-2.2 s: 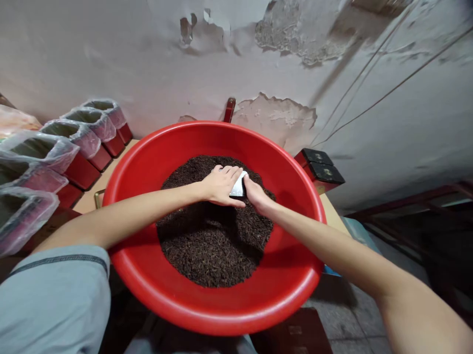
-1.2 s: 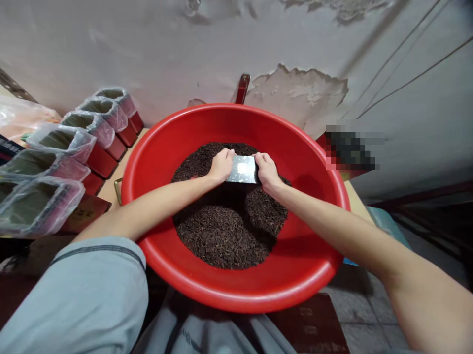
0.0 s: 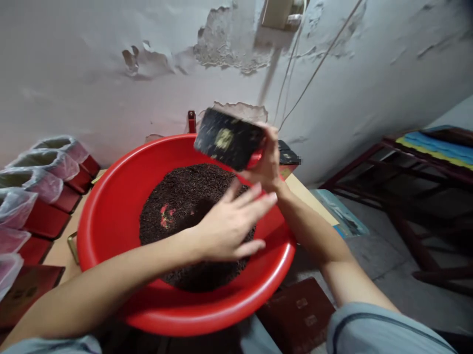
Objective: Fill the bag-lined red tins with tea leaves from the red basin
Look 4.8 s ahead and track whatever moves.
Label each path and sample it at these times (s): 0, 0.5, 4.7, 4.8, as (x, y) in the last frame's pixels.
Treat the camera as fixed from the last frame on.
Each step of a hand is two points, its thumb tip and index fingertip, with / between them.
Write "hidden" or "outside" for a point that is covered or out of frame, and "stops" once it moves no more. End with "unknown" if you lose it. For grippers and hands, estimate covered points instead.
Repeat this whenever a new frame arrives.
red tin with black lid: (231, 141) (320, 174) hidden hidden
left hand: (256, 241)/(271, 210) (290, 206)/(292, 194) (210, 255)/(201, 215) (210, 252)/(197, 211)
right hand: (235, 161)/(256, 124) (322, 177)/(324, 168) unknown

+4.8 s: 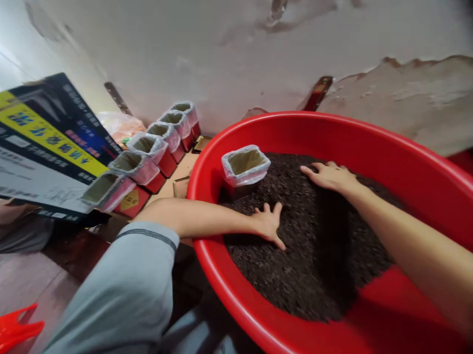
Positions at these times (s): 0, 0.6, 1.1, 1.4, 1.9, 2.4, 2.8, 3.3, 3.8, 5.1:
left hand: (289, 261)/(281, 205) (283, 189)/(270, 191) (296, 121)/(295, 121) (260, 123)/(261, 124) (244, 144)/(256, 135) (287, 140)/(291, 136) (287, 162)/(275, 159) (290, 155)/(293, 160) (252, 115)/(260, 118) unknown
right hand: (300, 166)/(311, 165) (300, 179)/(298, 178) (325, 110)/(312, 119) unknown

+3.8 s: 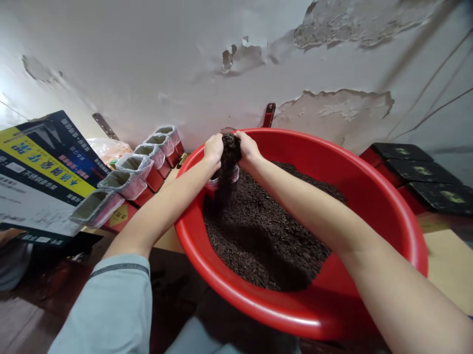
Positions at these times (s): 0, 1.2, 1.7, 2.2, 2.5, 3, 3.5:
right hand: (235, 132)/(231, 135) (272, 177)/(265, 179) (239, 128)/(233, 135) (288, 182)/(296, 182) (277, 184)/(281, 187) (261, 149)/(252, 153) (242, 145)/(240, 137)

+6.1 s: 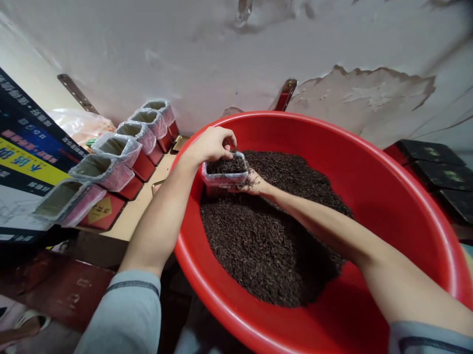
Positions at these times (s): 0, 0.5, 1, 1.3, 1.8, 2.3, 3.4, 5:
left hand: (230, 157)/(235, 149) (229, 150)/(231, 143) (228, 152)/(220, 157) (228, 155)/(220, 159) (231, 169)/(220, 159) (227, 170)/(220, 157) (241, 152)/(231, 138) (222, 138)/(220, 150)
right hand: (231, 191)/(226, 171) (231, 193)/(228, 165) (253, 182)/(251, 156) (257, 191)/(258, 180) (258, 178)/(258, 170) (236, 157)/(235, 150) (253, 160)/(250, 151) (219, 189)/(211, 163)

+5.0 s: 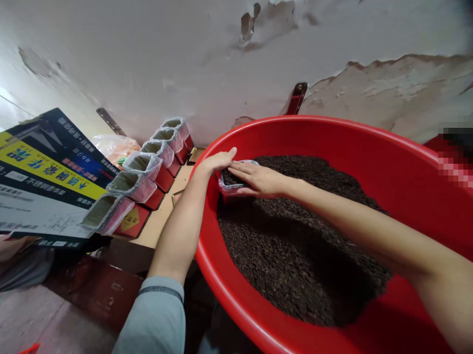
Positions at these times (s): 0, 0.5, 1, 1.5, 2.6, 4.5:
red tin: (236, 184) (241, 183) (243, 190) (243, 190) (244, 189) (303, 197)
clear plastic liner bag: (236, 180) (242, 176) (246, 165) (246, 169) (246, 168) (306, 177)
left hand: (234, 147)/(234, 158) (234, 163)/(229, 170) (230, 169)/(226, 171) (224, 169)/(214, 148) (227, 177)/(227, 168) (290, 215)/(289, 176)
right hand: (236, 197)/(226, 173) (251, 167)/(249, 173) (263, 147)/(265, 157) (265, 147)/(270, 136) (248, 186)/(237, 165) (303, 161)/(295, 160)

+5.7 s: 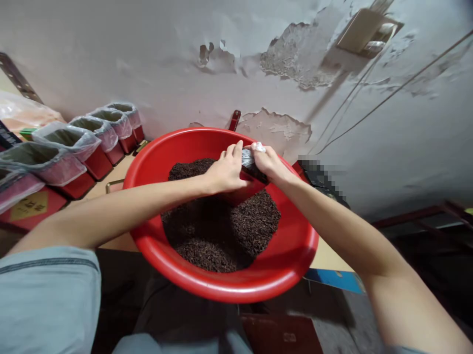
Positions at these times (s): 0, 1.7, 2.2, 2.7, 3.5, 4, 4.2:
red tin: (245, 177) (231, 204) (242, 201) (244, 201) (232, 204) (238, 196) (262, 184)
clear plastic liner bag: (251, 155) (233, 195) (245, 189) (245, 198) hidden hidden hidden
black and gold tin lid: (115, 187) (106, 175) (260, 154) (252, 182) (237, 186) (244, 183) (271, 165)
left hand: (250, 188)/(243, 143) (84, 177)/(86, 180) (224, 157)/(221, 152) (239, 176)/(240, 174) (233, 203)/(234, 174) (233, 205)/(236, 170) (242, 200)/(260, 151)
right hand: (250, 142)/(240, 153) (228, 191)/(214, 168) (239, 194)/(238, 197) (256, 220)/(249, 207) (236, 201)/(235, 173) (241, 185)/(243, 157) (285, 197)/(250, 156)

